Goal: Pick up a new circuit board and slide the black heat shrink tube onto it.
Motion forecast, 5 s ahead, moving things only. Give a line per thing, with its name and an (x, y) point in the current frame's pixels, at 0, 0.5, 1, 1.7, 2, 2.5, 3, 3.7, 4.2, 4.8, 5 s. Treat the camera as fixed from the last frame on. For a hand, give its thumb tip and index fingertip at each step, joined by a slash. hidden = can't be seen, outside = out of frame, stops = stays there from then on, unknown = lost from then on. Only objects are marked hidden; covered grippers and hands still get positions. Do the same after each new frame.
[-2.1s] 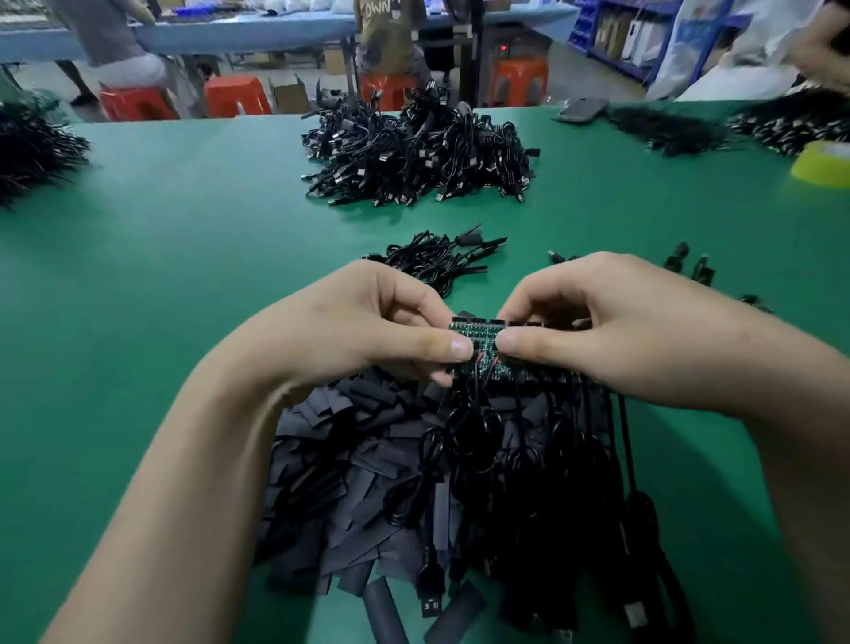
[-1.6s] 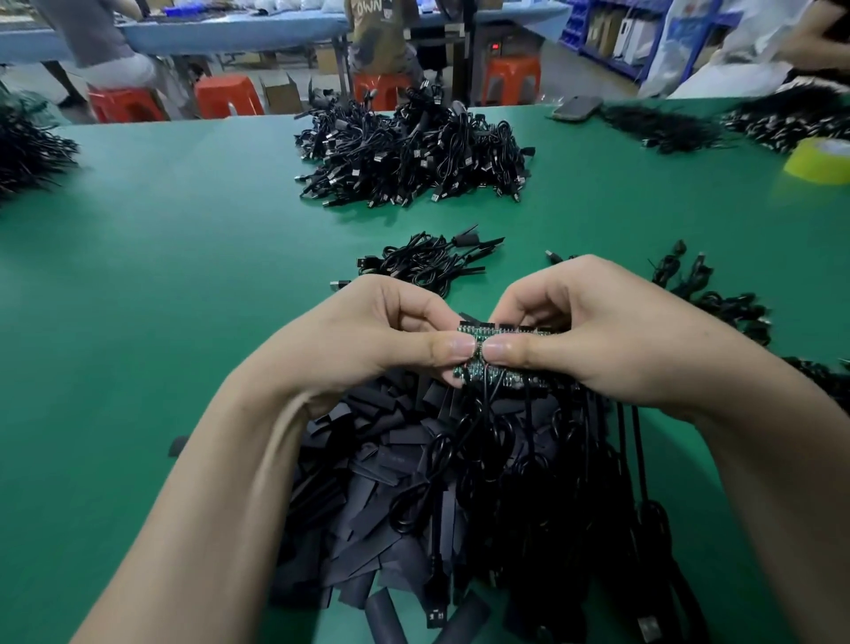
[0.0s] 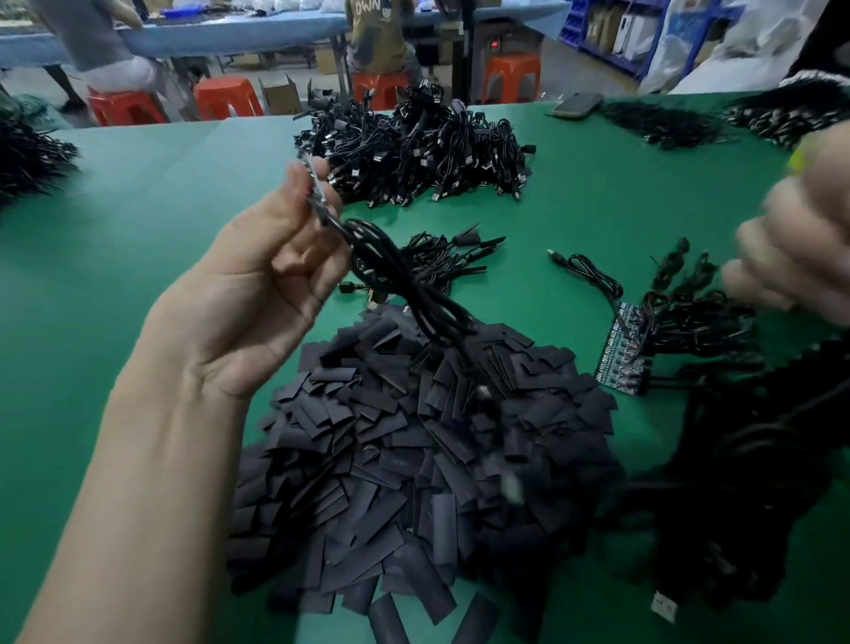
small circuit board with cable: hidden hidden (490, 259) (515, 271) (516, 274) (514, 278) (509, 241) (538, 209) (522, 226) (524, 283) (523, 304)
black heat shrink tube: hidden hidden hidden hidden hidden hidden (502, 323) (487, 273) (492, 276) (475, 271) (477, 292)

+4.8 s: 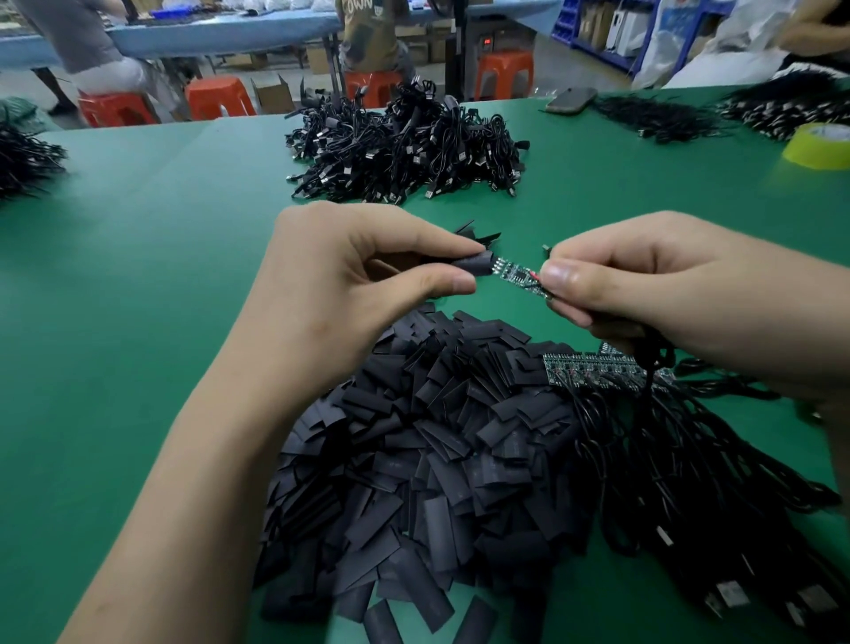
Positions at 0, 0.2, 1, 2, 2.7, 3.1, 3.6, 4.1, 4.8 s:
small circuit board with cable: (518, 276) (517, 298) (528, 337) (503, 289) (503, 279) (501, 261) (494, 254) (506, 222) (515, 229)
black heat shrink tube: (467, 264) (470, 286) (479, 332) (471, 293) (464, 281) (464, 267) (461, 256) (482, 214) (491, 221)
left hand: (474, 276)/(484, 246) (476, 302)/(486, 268) (488, 345)/(504, 318) (485, 309)/(488, 286) (477, 290)/(489, 270) (480, 280)/(487, 256) (476, 273)/(485, 234) (466, 226)/(455, 186) (479, 239)/(470, 214)
right hand: (543, 271)/(590, 332) (528, 284)/(580, 338) (534, 328)/(573, 364) (519, 285)/(519, 283) (517, 279)/(525, 285) (512, 273)/(515, 262) (509, 270)/(508, 279) (529, 235)/(524, 260) (526, 238)/(529, 264)

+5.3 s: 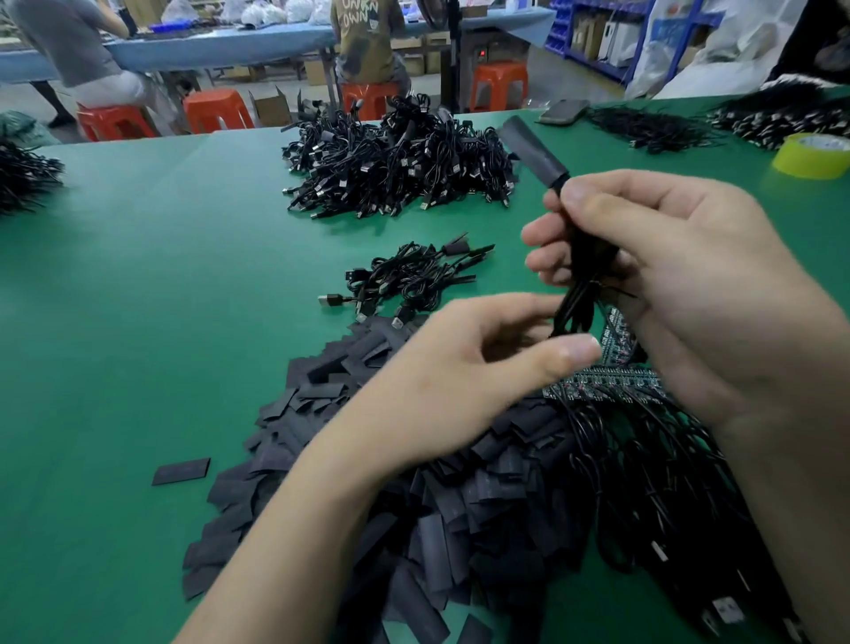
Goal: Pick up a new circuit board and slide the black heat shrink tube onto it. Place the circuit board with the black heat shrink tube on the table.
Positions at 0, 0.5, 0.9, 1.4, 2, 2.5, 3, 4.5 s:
strip of circuit boards with cables: (604, 386) (604, 386) (604, 386) (615, 372) (606, 378) (620, 383) (654, 405) (654, 405)
small circuit board with cable: (547, 167) (444, 226) (444, 246) (443, 271) hidden hidden hidden hidden
black heat shrink tube: (533, 151) (439, 181) hidden hidden hidden hidden hidden hidden
small circuit board with cable: hidden hidden hidden (564, 370) (556, 361) (561, 352) (485, 287) (459, 418)
left hand: (575, 354)/(583, 332) (418, 294)/(392, 327) (506, 288)/(482, 266) (595, 398)/(565, 357) (560, 367)/(551, 361) (565, 354)/(574, 353) (495, 289)/(486, 289) (433, 432)/(443, 424)
right hand: (566, 198)/(551, 213) (623, 159)/(612, 165) (630, 169)/(616, 178) (564, 298)/(555, 303) (553, 361)/(578, 367) (584, 358)/(577, 369) (540, 283)/(490, 342) (463, 439)/(476, 450)

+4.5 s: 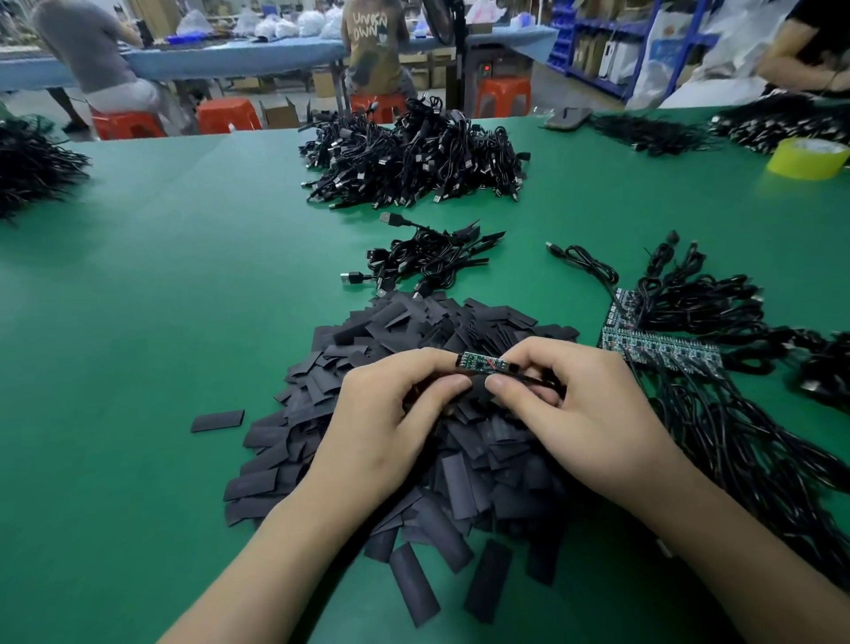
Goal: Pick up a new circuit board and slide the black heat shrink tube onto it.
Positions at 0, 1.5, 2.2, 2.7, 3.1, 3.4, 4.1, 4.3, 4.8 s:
small circuit board with cable: (485, 364) (499, 395) (486, 429) (483, 423) (487, 422) (481, 411) (478, 405) (478, 402) (547, 276)
black heat shrink tube: (445, 376) (452, 366) (468, 397) (457, 385) (460, 384) (454, 378) (458, 366) (460, 367) (539, 238)
left hand: (460, 378)/(469, 371) (458, 376)/(460, 355) (476, 400)/(478, 375) (464, 390)/(470, 374) (463, 389)/(469, 369) (460, 382)/(463, 360) (460, 381)/(443, 347) (464, 382)/(444, 344) (453, 369)/(456, 346)
right hand: (488, 383)/(500, 392) (524, 351)/(543, 396) (500, 387)/(511, 421) (495, 386)/(502, 395) (493, 391)/(496, 372) (490, 391)/(496, 393) (489, 390)/(495, 397) (485, 392)/(495, 399) (558, 246)/(554, 267)

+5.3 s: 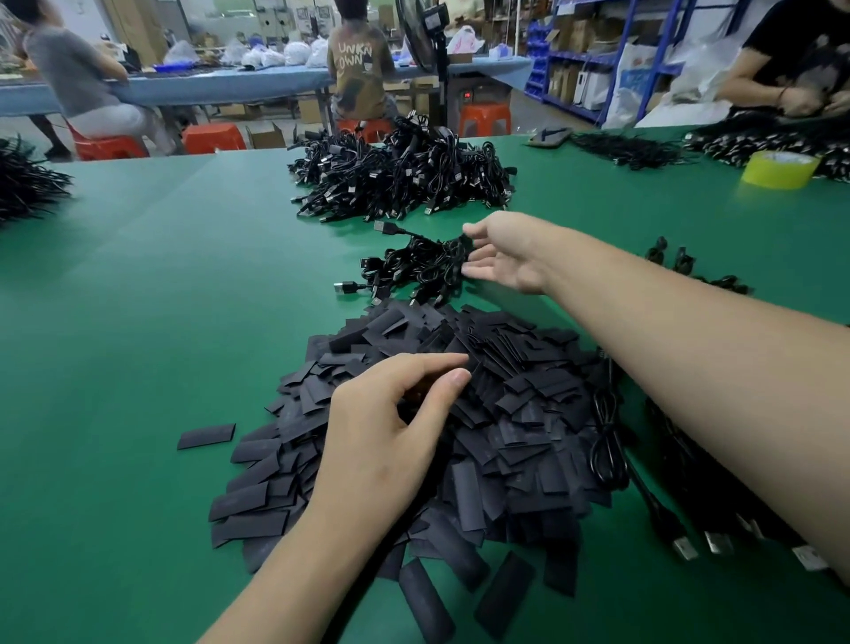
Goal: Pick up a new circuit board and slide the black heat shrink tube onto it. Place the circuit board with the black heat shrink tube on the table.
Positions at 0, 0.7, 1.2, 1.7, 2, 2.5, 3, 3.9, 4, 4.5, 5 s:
strip of circuit boards with cables: hidden (636, 346) (539, 410) (525, 409) (530, 417) (581, 373) (680, 380) stops
small circuit board with cable: hidden (608, 334) (505, 399) (487, 409) (488, 411) (494, 410) (483, 386) (484, 377) (479, 386) (494, 353) (501, 342)
black heat shrink tube: hidden hidden hidden hidden hidden hidden hidden (465, 476) (465, 452) (462, 399) (457, 380)
left hand: (458, 374)/(469, 358) (467, 378)/(479, 367) (487, 388)/(494, 391) (493, 408)/(487, 410) (495, 410)/(495, 412) (494, 408)/(499, 405) (493, 390)/(483, 391) (488, 440)/(440, 454) (474, 407)/(432, 430) (472, 398)/(485, 358) (453, 376)/(477, 367)
right hand: (463, 238)/(467, 251) (605, 332)/(617, 331) (506, 394)/(514, 390) (490, 400)/(494, 402) (494, 404)/(498, 407) (536, 355)/(543, 368) (483, 413)/(496, 439) (478, 412)/(492, 422) (473, 426)/(482, 433) (490, 386)/(503, 405) (485, 367)/(497, 389)

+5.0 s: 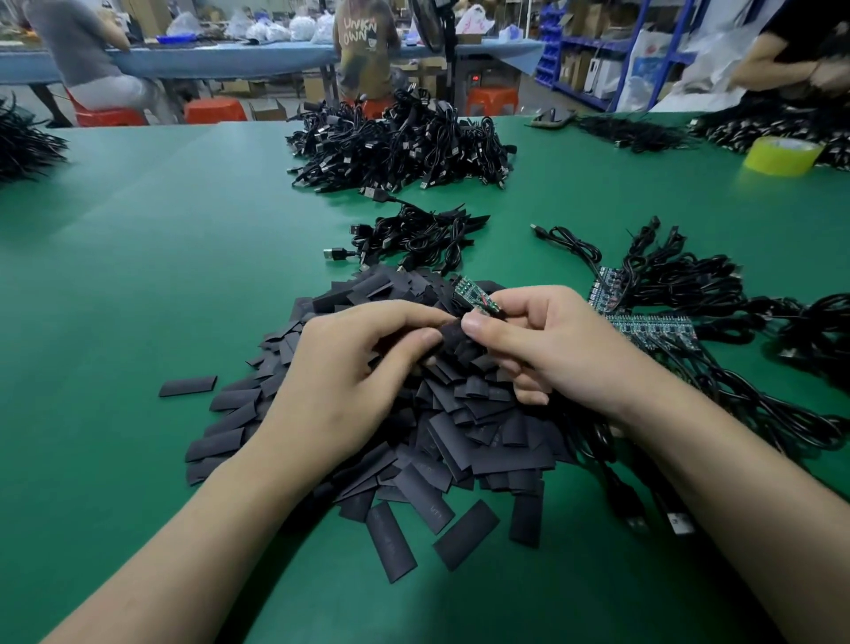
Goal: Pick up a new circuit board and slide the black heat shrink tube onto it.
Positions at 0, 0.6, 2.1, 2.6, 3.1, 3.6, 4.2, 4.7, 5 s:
small circuit board with cable: (477, 297) (463, 315) (456, 348) (454, 339) (453, 345) (452, 346) (452, 347) (444, 326) (481, 280)
black heat shrink tube: (432, 333) (419, 326) (434, 352) (425, 340) (428, 343) (430, 346) (429, 348) (434, 317) (469, 271)
left hand: (429, 330)/(452, 321) (431, 338)/(431, 308) (449, 363)/(447, 333) (438, 346)/(434, 321) (439, 350)/(435, 327) (442, 354)/(438, 333) (445, 354)/(441, 334) (434, 333)/(418, 296) (444, 337)/(420, 272)
right hand: (460, 322)/(471, 343) (471, 307)/(488, 361) (457, 336)/(478, 386) (464, 335)/(472, 346) (458, 337)/(462, 352) (458, 346)/(466, 363) (456, 347)/(468, 364) (458, 337)/(464, 354) (491, 295)/(490, 311)

